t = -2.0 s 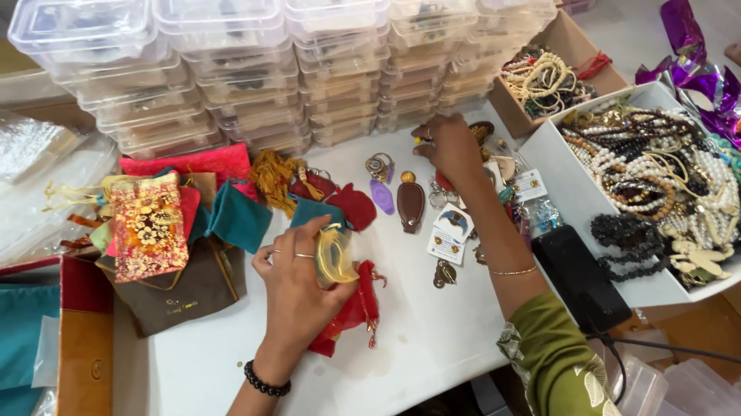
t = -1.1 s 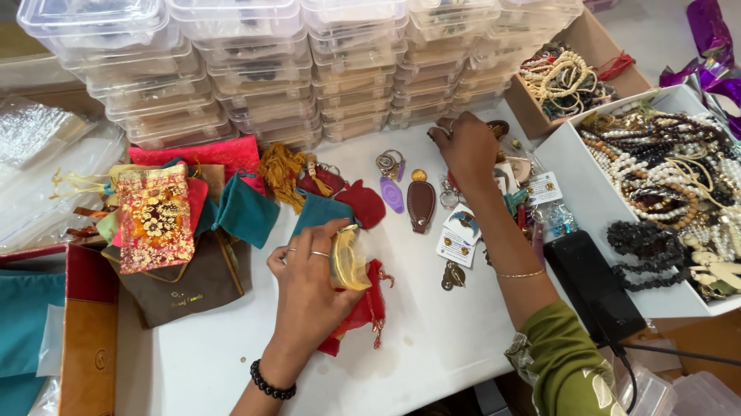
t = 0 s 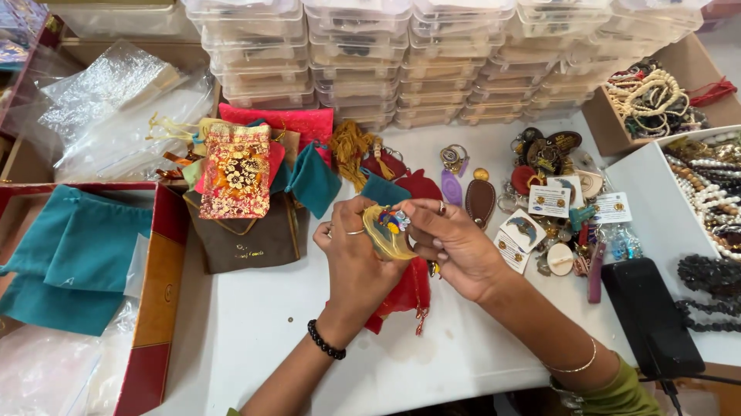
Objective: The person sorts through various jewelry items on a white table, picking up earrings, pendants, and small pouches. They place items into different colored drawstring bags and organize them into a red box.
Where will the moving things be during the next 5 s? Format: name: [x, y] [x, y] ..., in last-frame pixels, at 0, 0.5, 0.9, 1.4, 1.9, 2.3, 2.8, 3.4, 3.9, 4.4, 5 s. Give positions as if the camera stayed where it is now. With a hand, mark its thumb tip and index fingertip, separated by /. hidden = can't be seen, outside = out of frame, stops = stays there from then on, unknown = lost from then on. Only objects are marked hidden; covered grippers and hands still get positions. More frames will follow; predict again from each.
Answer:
sheer gold organza pouch: [388, 233] [382, 236] [393, 252] [386, 252] [390, 253] [396, 251] [398, 242] [395, 202] [416, 209] [395, 208] [393, 200]
yellow and blue earrings: [396, 222] [428, 250] [398, 253] [388, 255] hidden hidden hidden [404, 219] [409, 231] [387, 237] [380, 222]
left hand: [408, 249]/[372, 203] [398, 247]/[374, 216] [418, 255]/[376, 230] [417, 251]/[372, 231] [438, 268]/[375, 223] [439, 282]/[381, 225] [423, 264]/[390, 222] [384, 217]/[382, 209] [421, 252]/[418, 217] [381, 208]/[395, 201] [386, 224]/[376, 182]
right hand: [417, 207]/[401, 210] [436, 190]/[414, 195] [420, 226]/[428, 212] [419, 239]/[411, 214] [425, 247]/[427, 236] [422, 264]/[430, 254] [412, 284]/[406, 218] [424, 211]/[429, 188] [436, 212]/[447, 188] [433, 208]/[451, 203] [424, 217]/[438, 212]

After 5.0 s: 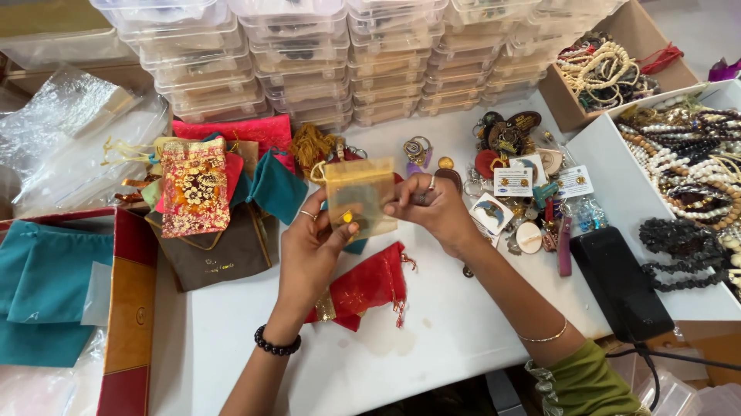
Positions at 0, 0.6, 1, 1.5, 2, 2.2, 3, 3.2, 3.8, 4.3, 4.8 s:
sheer gold organza pouch: [360, 199] [357, 202] [349, 219] [210, 168] [221, 166] stops
yellow and blue earrings: [351, 222] [354, 221] [341, 228] [207, 175] [230, 171] stops
red pouch with gold trim: [364, 285] [364, 285] [364, 285] [355, 296] [363, 289] [362, 261] [358, 188] [363, 201] [356, 206] [343, 209] [349, 207]
round red keychain: [487, 164] [487, 164] [487, 164] [487, 164] [487, 164] [487, 164] [487, 164] [486, 163] [479, 159] [397, 217] [370, 238]
left hand: [352, 224]/[338, 183] [340, 216]/[341, 200] [310, 203]/[315, 196] [163, 156]/[157, 151] [342, 329]/[357, 272] [319, 254]/[330, 230] [368, 248]/[371, 225] [371, 251]/[365, 226] [361, 237]/[359, 226] [358, 234]/[355, 226] [353, 230]/[352, 224]
right hand: [392, 212]/[405, 205] [390, 198]/[389, 183] [384, 201]/[377, 195] [410, 288]/[379, 274] [396, 279]/[387, 268] [390, 243]/[383, 234] [406, 225]/[398, 213] [483, 186]/[468, 143] [490, 165]/[490, 150] [409, 219]/[403, 204] [383, 253]/[377, 247]

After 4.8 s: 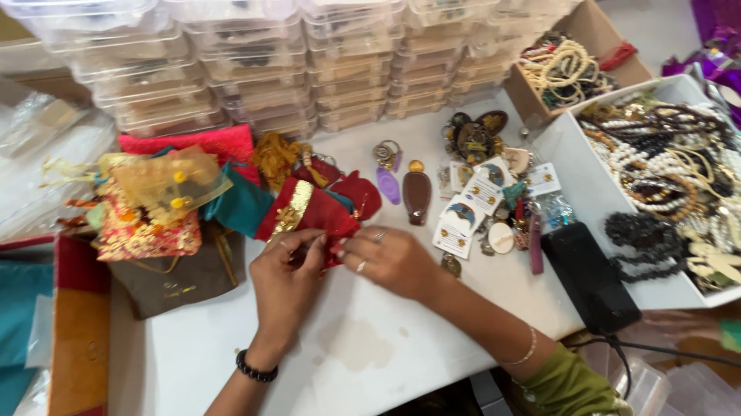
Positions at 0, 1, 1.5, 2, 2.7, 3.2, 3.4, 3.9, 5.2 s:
red pouch with gold trim: [308, 220] [310, 215] [310, 216] [305, 217] [303, 216] [313, 216] [314, 216] [206, 270] [165, 268]
small clear jewelry packet: hidden hidden [411, 167] [361, 234] hidden hidden hidden hidden [171, 277]
teal drawstring pouch: [342, 202] [342, 202] [342, 202] [342, 202] [342, 202] [342, 202] [342, 202] [342, 202] [339, 243]
left hand: [321, 240]/[320, 233] [326, 241]/[320, 232] [327, 241]/[324, 234] [326, 241]/[325, 234] [352, 255]/[348, 244] [357, 279]/[335, 240] [325, 254]/[316, 236] [149, 240]/[168, 220] [350, 266]/[317, 212]
right hand: [353, 261]/[346, 256] [450, 189]/[433, 168] [429, 184]/[429, 161] [369, 246]/[372, 225] [362, 241]/[357, 227] [366, 227]/[364, 214] [376, 223]/[365, 211] [391, 194]/[381, 173] [363, 235]/[350, 213]

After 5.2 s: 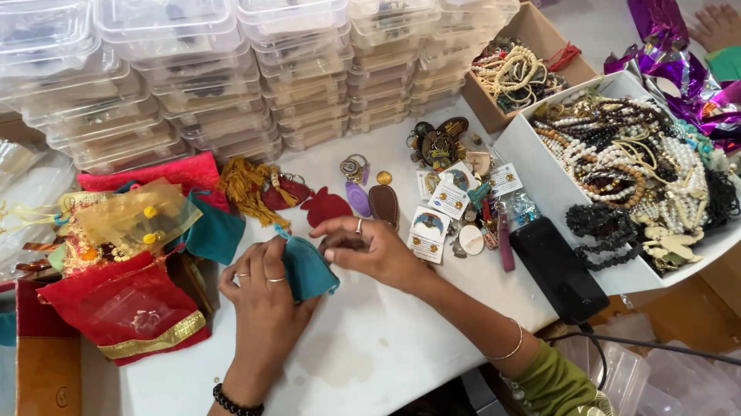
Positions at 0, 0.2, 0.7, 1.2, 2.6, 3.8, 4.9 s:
teal drawstring pouch: [307, 267] [299, 272] [310, 276] [312, 280] stops
white card with gold earrings: [449, 199] [426, 206] [363, 226] [344, 253] [345, 243] [343, 235] [337, 255]
left hand: [321, 289]/[280, 240] [322, 295]/[283, 239] [328, 304]/[285, 248] [351, 332]/[276, 247] outside [308, 280]/[321, 259] [312, 283]/[324, 267]
right hand: [330, 257]/[316, 236] [438, 191]/[428, 170] [374, 229]/[367, 213] [357, 257]/[330, 244] [357, 246]/[331, 233] [361, 233]/[363, 233] [345, 259]/[352, 258]

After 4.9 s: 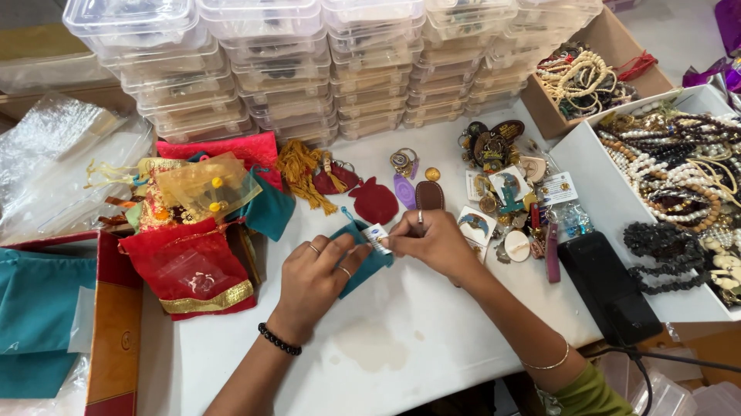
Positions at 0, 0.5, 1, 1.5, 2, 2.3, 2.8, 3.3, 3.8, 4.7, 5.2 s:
teal drawstring pouch: [360, 258] [350, 258] [392, 237] [382, 270] [298, 221] [280, 220] stops
yellow pouch with pink lotus print: hidden hidden hidden hidden hidden hidden hidden outside [150, 162] [342, 285] [381, 291]
small metallic gold pouch: hidden hidden hidden hidden hidden hidden hidden hidden hidden [253, 379] [309, 309]
left hand: [354, 262]/[369, 247] [373, 269]/[373, 265] [352, 268]/[349, 246] [373, 275]/[360, 252] [285, 256]/[279, 203] [272, 258]/[267, 208] outside outside [214, 223]/[221, 179] [261, 389]/[234, 326] [261, 331]/[266, 314]
right hand: [387, 243]/[394, 243] [388, 264]/[372, 233] [407, 210]/[408, 189] [396, 257]/[391, 244] [437, 189]/[419, 186] [428, 196]/[414, 190] [428, 201]/[418, 193] [427, 208]/[419, 200] [422, 205]/[415, 194] [398, 305]/[393, 301] [462, 170]/[459, 165]

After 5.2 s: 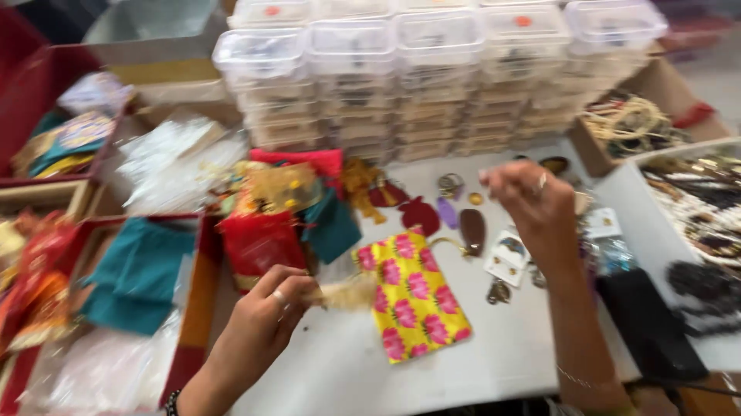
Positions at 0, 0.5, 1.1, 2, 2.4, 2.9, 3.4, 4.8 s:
small metallic gold pouch: [347, 295] [391, 295] [387, 284] [411, 213] [404, 190] [406, 177] [419, 165] [392, 202]
purple oval keychain: [447, 209] [447, 209] [427, 181] [478, 216] [463, 233] [463, 215] [439, 207] [412, 160]
left hand: [307, 307]/[313, 292] [377, 284]/[395, 269] [373, 276]/[378, 264] [404, 188]/[403, 172] [397, 173]/[392, 164] [417, 213]/[396, 188] [395, 183]/[393, 174] [387, 191]/[380, 179]
right hand: [492, 187]/[489, 183] [451, 179]/[448, 163] [445, 175]/[454, 171] [451, 195]/[432, 171] [426, 219]/[421, 188] [424, 195]/[425, 197] [439, 187]/[428, 178] [437, 165]/[439, 148]

